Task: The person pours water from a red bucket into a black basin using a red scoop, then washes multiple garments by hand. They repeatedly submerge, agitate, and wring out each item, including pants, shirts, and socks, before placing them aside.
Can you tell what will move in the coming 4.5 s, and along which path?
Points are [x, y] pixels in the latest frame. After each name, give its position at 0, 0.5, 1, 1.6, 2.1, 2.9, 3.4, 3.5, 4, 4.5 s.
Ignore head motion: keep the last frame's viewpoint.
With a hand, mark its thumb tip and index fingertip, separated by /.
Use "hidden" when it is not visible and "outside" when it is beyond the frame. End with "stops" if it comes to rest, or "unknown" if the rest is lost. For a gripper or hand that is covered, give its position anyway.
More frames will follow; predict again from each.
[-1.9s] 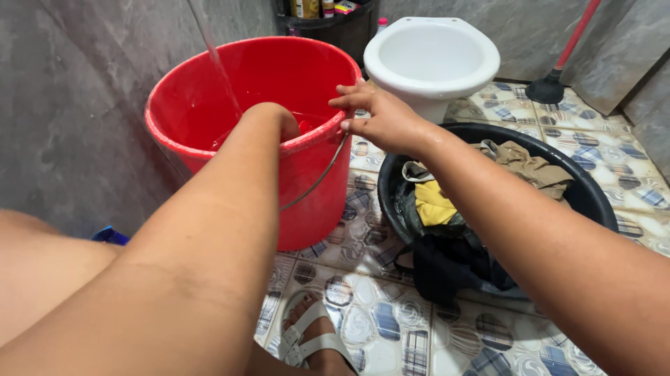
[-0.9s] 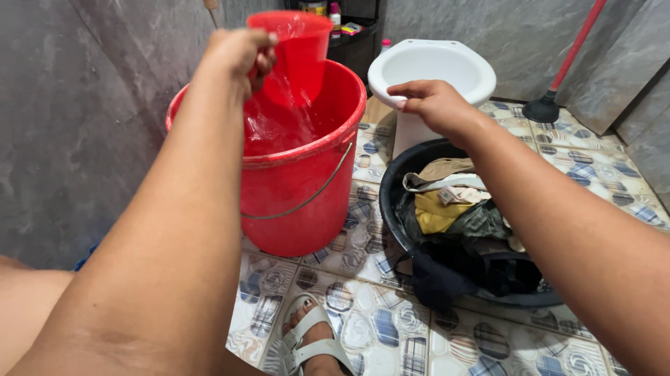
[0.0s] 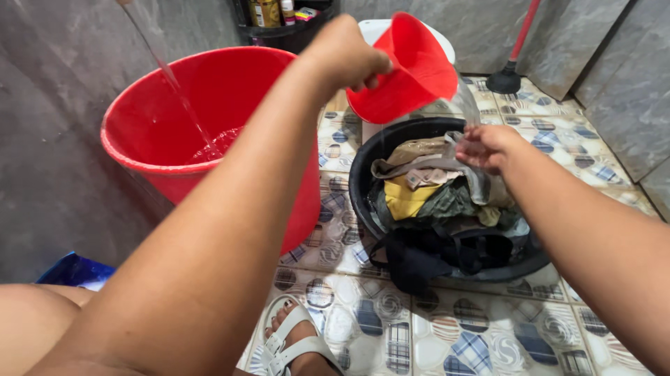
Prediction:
red plastic scoop: [406, 71] [438, 100] [479, 74] [249, 34] [240, 138] [266, 124] [235, 39] [246, 21] [386, 55] [449, 102]
left hand: [385, 67]/[374, 74] [411, 120]/[408, 106] [428, 124]/[437, 111] [230, 34]/[222, 50] [221, 137]/[222, 143] [226, 112]/[226, 113] [181, 7]/[176, 16] outside [349, 25]/[346, 34] [429, 106]/[419, 102]
right hand: [467, 134]/[463, 130] [472, 157]/[466, 149] [466, 151]/[461, 147] [374, 86]/[367, 71] [307, 103]/[300, 85] [311, 103]/[300, 87] [362, 75]/[354, 60] [373, 75]/[366, 60] [460, 89]/[454, 84] [469, 150]/[466, 149]

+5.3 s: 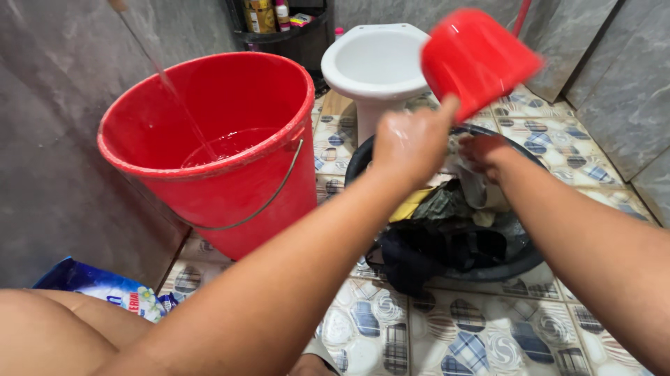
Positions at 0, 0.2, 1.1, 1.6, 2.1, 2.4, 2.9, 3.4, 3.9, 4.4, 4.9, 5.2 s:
red plastic scoop: [476, 63] [398, 10] [256, 134] [257, 125] stops
khaki shorts: [473, 183] [473, 183] [473, 183] [473, 183] [483, 155] [471, 146] [461, 152] [512, 74] [515, 38] [480, 85] [472, 108] [476, 100]
olive green garment: hidden hidden hidden hidden hidden hidden hidden [488, 78] [479, 30] [462, 71] [460, 68] outside
left hand: [433, 129]/[442, 109] [368, 47]/[367, 24] [204, 74]/[203, 72] [392, 101]/[385, 95] [420, 173]/[419, 178] [411, 185]/[413, 186] [397, 187]/[394, 185] [417, 68]/[418, 74] [408, 17]/[403, 30] [436, 62]/[437, 73] [435, 106]/[435, 97] [427, 104]/[424, 101]
right hand: [461, 148]/[456, 142] [445, 114]/[442, 104] [249, 97]/[238, 78] [408, 106]/[402, 100] [482, 212]/[492, 185] [484, 209]/[495, 182] [512, 198]/[507, 196] [590, 46]/[582, 21] [591, 15]/outside [446, 111]/[449, 111] [457, 99]/[456, 105] outside/[522, 5]

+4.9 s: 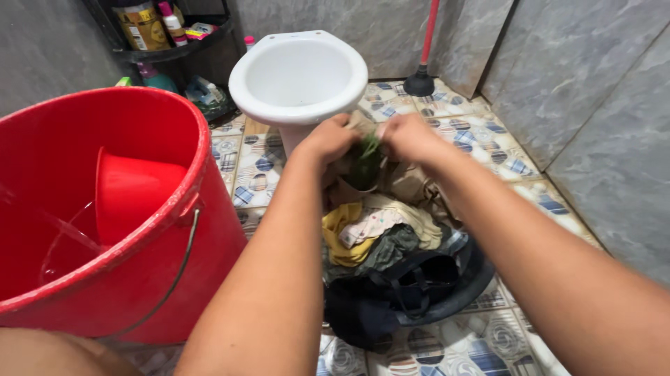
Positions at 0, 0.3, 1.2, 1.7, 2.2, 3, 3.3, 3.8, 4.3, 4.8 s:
khaki shorts: [393, 175] [395, 166] [397, 176] [367, 178] [363, 191] [446, 132] [467, 169] [453, 197] [394, 203] [436, 223]
olive green garment: [364, 162] [402, 102] [446, 82] [455, 213] [447, 235] stops
left hand: [360, 138]/[359, 126] [351, 137]/[348, 131] [325, 146]/[321, 140] [314, 145]/[317, 142] [346, 120]/[364, 161] [506, 56]/[506, 64] [541, 81]/[545, 88] [465, 121]/[461, 126] [341, 151]/[333, 158] [447, 146]/[449, 144]
right hand: [381, 131]/[382, 136] [441, 28]/[431, 37] outside [438, 130]/[431, 137] [399, 165]/[400, 154] [431, 133]/[418, 131] [430, 144]/[417, 145] [440, 174]/[424, 179] [458, 119]/[443, 127] [436, 106]/[427, 139]

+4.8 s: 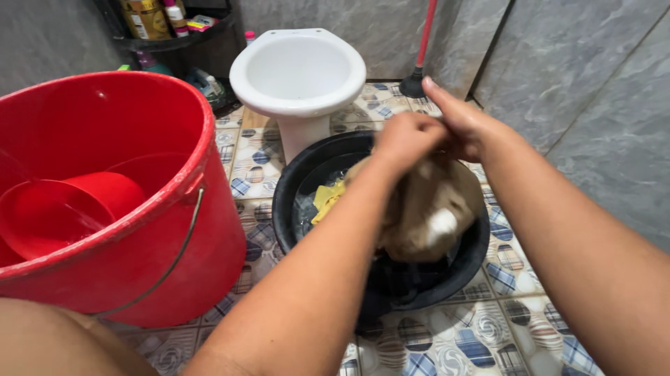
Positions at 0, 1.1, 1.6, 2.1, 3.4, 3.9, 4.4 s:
khaki shorts: [424, 204] [418, 193] [405, 209] [387, 205] [379, 66] [371, 164] [366, 164]
left hand: [435, 135]/[438, 133] [377, 98]/[381, 100] [392, 154]/[392, 163] [383, 163]/[379, 165] [292, 9]/[286, 12] [364, 178]/[340, 183] [351, 174]/[334, 177]
right hand: [426, 97]/[417, 129] [376, 102]/[362, 83] [340, 149]/[336, 132] [336, 130]/[320, 109] outside [389, 196]/[390, 183] [390, 185]/[399, 180]

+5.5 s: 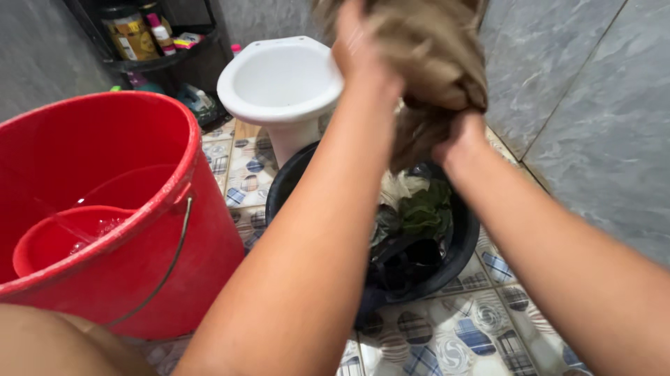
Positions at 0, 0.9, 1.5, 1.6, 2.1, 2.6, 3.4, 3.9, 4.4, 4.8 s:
khaki shorts: [429, 68] [417, 89] [387, 138] [395, 132] [572, 131] [500, 236] stops
olive green garment: [427, 209] [427, 209] [427, 209] [427, 209] [427, 209] [449, 207] [394, 128] [387, 163] [359, 139] [350, 181]
left hand: [328, 10]/[349, 10] [398, 56]/[388, 65] [382, 132]/[406, 143] [378, 127]/[404, 134] [490, 164]/[472, 174] [426, 207]/[420, 199] [372, 85]/[374, 81] [388, 115]/[386, 123] [241, 116]/[249, 118] [320, 186]/[314, 183]
right hand: [455, 74]/[423, 78] [463, 70]/[410, 85] [405, 100]/[390, 106] [414, 97]/[400, 101] [584, 78]/[584, 78] [474, 180]/[483, 170] [435, 89]/[437, 91] [406, 108]/[402, 111] [489, 102]/[481, 102] [382, 184]/[377, 175]

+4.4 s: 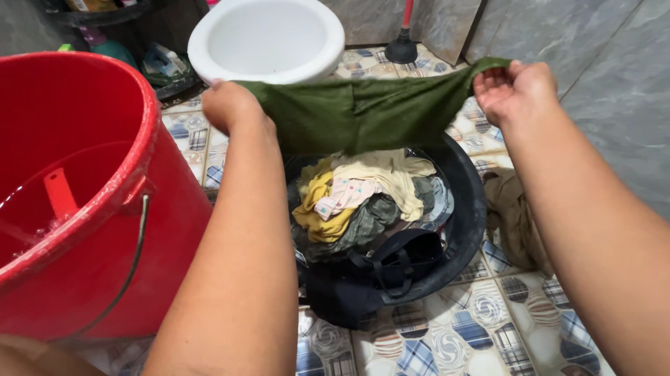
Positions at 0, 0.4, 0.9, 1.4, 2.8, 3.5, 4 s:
olive green garment: [361, 113] [347, 159] [348, 155] [354, 73] [573, 113] [557, 206] [557, 206]
cream garment: [385, 178] [385, 178] [385, 178] [385, 178] [385, 178] [417, 167] [395, 83]
left hand: [218, 83]/[228, 85] [313, 163]/[306, 158] [333, 105]/[318, 104] [326, 56]/[343, 70] [560, 116]/[530, 122] [396, 169]/[391, 163] outside
right hand: [509, 67]/[501, 66] [383, 160]/[377, 151] [380, 163]/[379, 149] [384, 46]/[367, 55] [548, 77]/[556, 86] [468, 170]/[482, 155] [412, 126]/[410, 115]

